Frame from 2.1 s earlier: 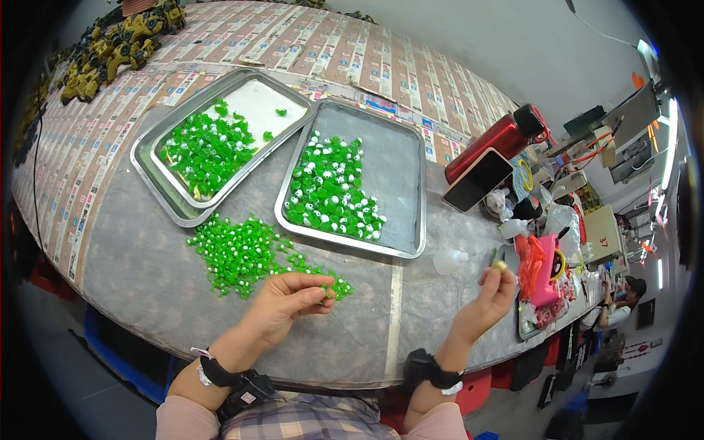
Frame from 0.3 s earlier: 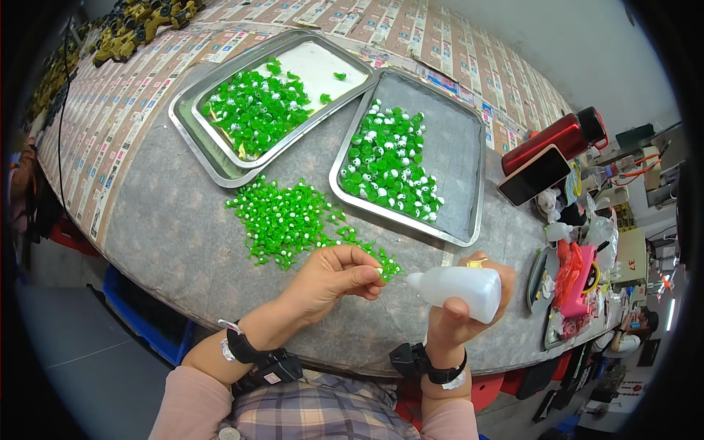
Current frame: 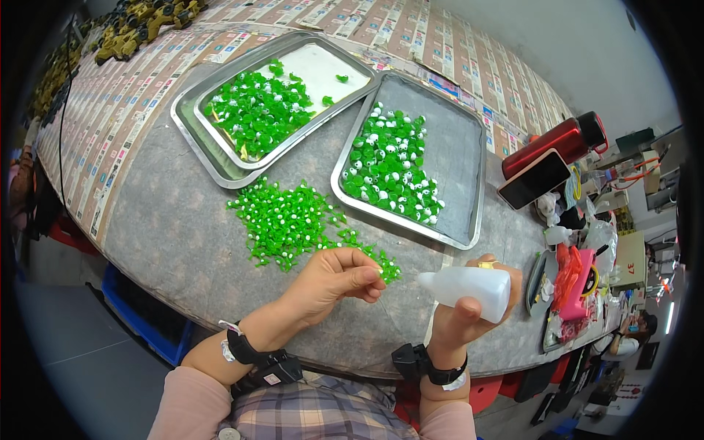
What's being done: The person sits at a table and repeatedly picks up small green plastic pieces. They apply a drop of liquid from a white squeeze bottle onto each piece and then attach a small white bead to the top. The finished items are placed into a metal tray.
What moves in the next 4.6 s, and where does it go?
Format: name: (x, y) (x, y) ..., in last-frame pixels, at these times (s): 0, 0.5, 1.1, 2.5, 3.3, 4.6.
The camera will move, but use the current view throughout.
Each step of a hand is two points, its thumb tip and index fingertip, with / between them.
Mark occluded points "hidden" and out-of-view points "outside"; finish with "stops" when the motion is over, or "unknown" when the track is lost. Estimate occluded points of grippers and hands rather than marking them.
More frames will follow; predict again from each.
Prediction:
white squeeze bottle: (469, 290) (469, 291) (521, 244) (506, 262) stops
left hand: (373, 270)/(376, 272) (374, 275)/(378, 266) (370, 270)/(373, 261) (379, 286)/(383, 276) (372, 274)/(372, 268) (382, 278)/(389, 264)
right hand: (464, 313)/(490, 268) (475, 312)/(487, 273) (517, 251)/(527, 237) (395, 285)/(397, 264) (388, 280)/(393, 266) (410, 272)/(417, 267)

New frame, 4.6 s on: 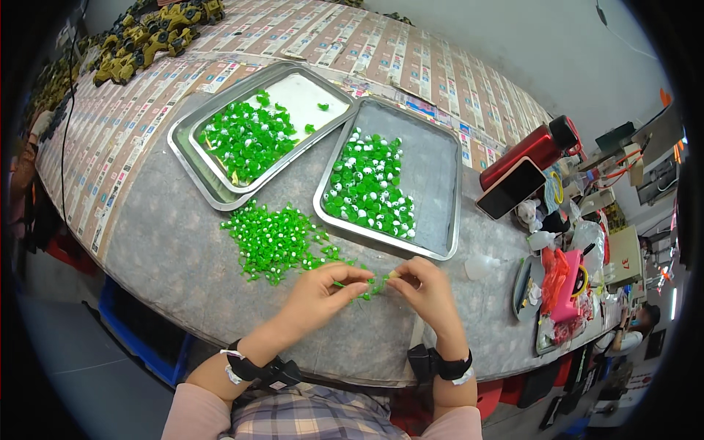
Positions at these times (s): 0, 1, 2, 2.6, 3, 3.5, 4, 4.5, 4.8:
white squeeze bottle: (480, 267) (492, 277) (439, 291) (438, 294) (495, 271) (481, 266) stops
small green plastic piece: (384, 279) (359, 284) (355, 277) (356, 276) (356, 275) (355, 271) (355, 274) (364, 287) (365, 289)
white bead with green leaves: hidden hidden hidden hidden hidden hidden (421, 229) (373, 283) (373, 284)
left hand: (362, 287)/(369, 275) (351, 283)/(357, 278) (348, 275)/(353, 276) (350, 278)/(354, 271) (349, 276)/(352, 270) (349, 273)/(348, 268) (350, 277)/(351, 272) (356, 288)/(360, 281) (355, 289)/(361, 283)
right hand: (391, 283)/(397, 277) (482, 290)/(492, 266) (434, 305)/(454, 276) (443, 305)/(454, 287) (497, 279)/(500, 261) (505, 261)/(522, 251) (423, 236)/(430, 229) (374, 292)/(373, 277) (375, 291)/(372, 276)

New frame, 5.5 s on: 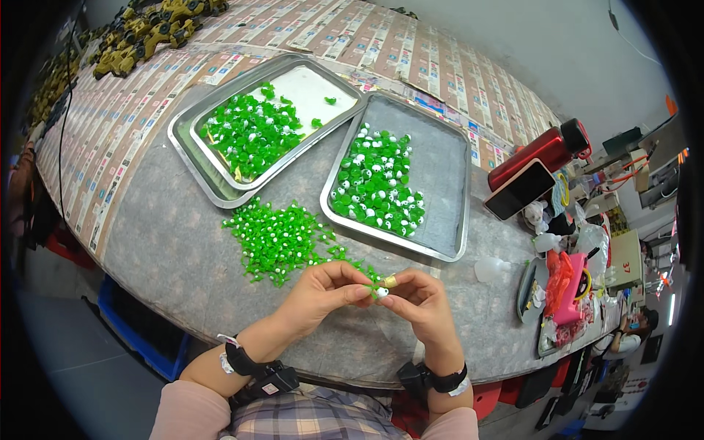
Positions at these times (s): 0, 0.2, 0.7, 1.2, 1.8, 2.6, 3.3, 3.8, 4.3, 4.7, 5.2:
white squeeze bottle: (491, 271) (491, 271) (491, 271) (491, 271) (491, 271) (491, 271) (493, 270) (476, 298) (440, 302) (448, 298) (445, 302)
small green plastic piece: hidden hidden hidden hidden hidden (384, 285) (374, 291) (362, 287) stops
left hand: (363, 289)/(367, 284) (361, 284)/(366, 281) (364, 293)/(366, 286) (367, 296)/(368, 291) (369, 302)/(367, 297) (367, 294)/(370, 280) (363, 291)/(372, 285) (356, 286)/(357, 284) stops
right hand: (385, 299)/(387, 285) (390, 297)/(394, 282) (384, 298)/(390, 286) (388, 298)/(387, 277) (385, 303)/(380, 288) (392, 292)/(399, 286) (483, 276)/(500, 263) (482, 318)/(491, 277) (426, 320)/(457, 281) (452, 311)/(464, 285) (452, 317)/(463, 292)

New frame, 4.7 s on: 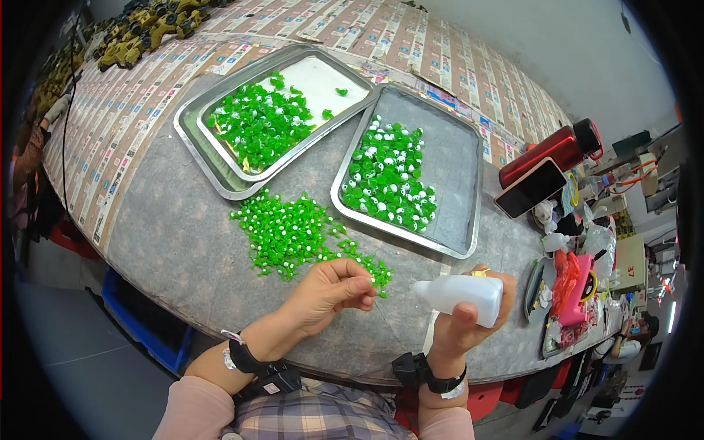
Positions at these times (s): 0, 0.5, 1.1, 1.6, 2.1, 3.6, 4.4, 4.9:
white squeeze bottle: (462, 297) (459, 302) (522, 253) (501, 270) stops
white bead with green leaves: hidden hidden hidden hidden (425, 227) (388, 290) hidden hidden
left hand: (364, 279)/(365, 281) (365, 282)/(368, 275) (362, 277)/(365, 270) (362, 276)/(361, 271) (365, 278)/(364, 270) (375, 296)/(373, 289) (318, 211)/(330, 197) (374, 295)/(382, 283)
right hand: (467, 311)/(477, 284) (467, 317)/(476, 291) (524, 266)/(530, 252) (520, 261)/(531, 249) (431, 230)/(431, 220) (393, 296)/(389, 278) (397, 274)/(402, 268) (412, 301)/(420, 291)

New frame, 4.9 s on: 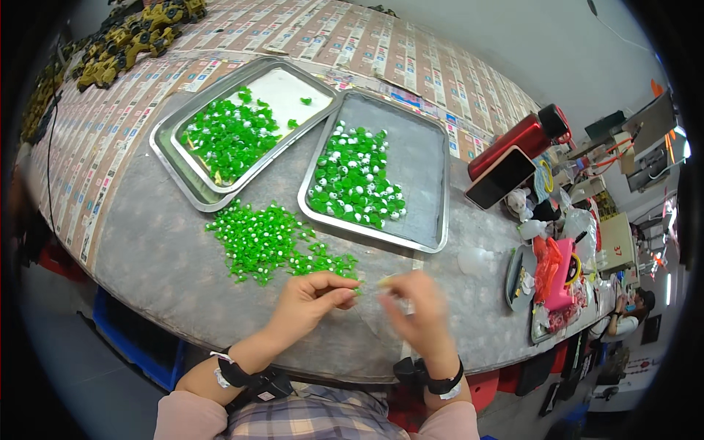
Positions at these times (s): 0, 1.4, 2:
white squeeze bottle: (475, 261) (415, 294) (419, 289)
left hand: (347, 293)/(356, 282) (341, 287)/(342, 285) (339, 286)/(342, 288)
right hand: (386, 296)/(392, 286) (392, 316)/(435, 276) (400, 309)/(437, 270)

